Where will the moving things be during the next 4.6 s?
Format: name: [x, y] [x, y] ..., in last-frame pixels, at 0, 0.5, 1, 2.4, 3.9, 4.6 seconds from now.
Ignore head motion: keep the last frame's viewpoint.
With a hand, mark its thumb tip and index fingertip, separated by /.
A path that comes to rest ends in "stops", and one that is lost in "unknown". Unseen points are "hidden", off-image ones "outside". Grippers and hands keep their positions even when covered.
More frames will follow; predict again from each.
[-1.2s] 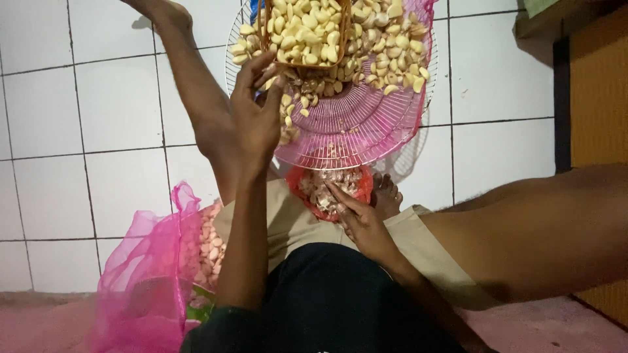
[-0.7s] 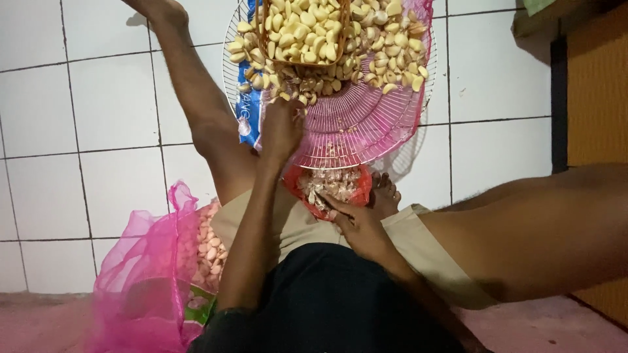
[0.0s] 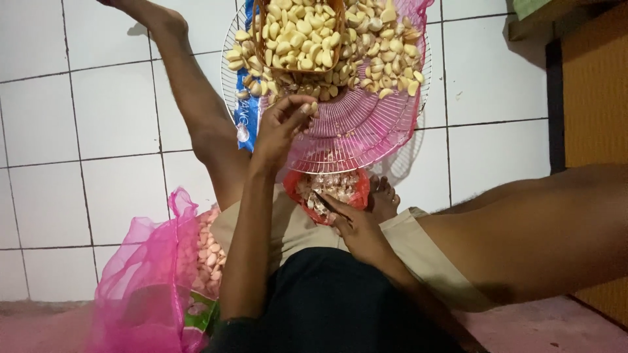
small dark knife: [325, 203] [326, 203] [327, 201] hidden [328, 201] [329, 191]
left hand: [308, 107]/[311, 99] [282, 104]/[282, 100] [302, 115]/[300, 104] [324, 197]/[326, 174] [288, 109]/[282, 105] [294, 172]/[297, 162]
right hand: [333, 212]/[322, 190] [332, 212]/[320, 188] [333, 212]/[321, 188] [343, 209]/[332, 188] [334, 213]/[324, 190] [334, 207]/[332, 177]

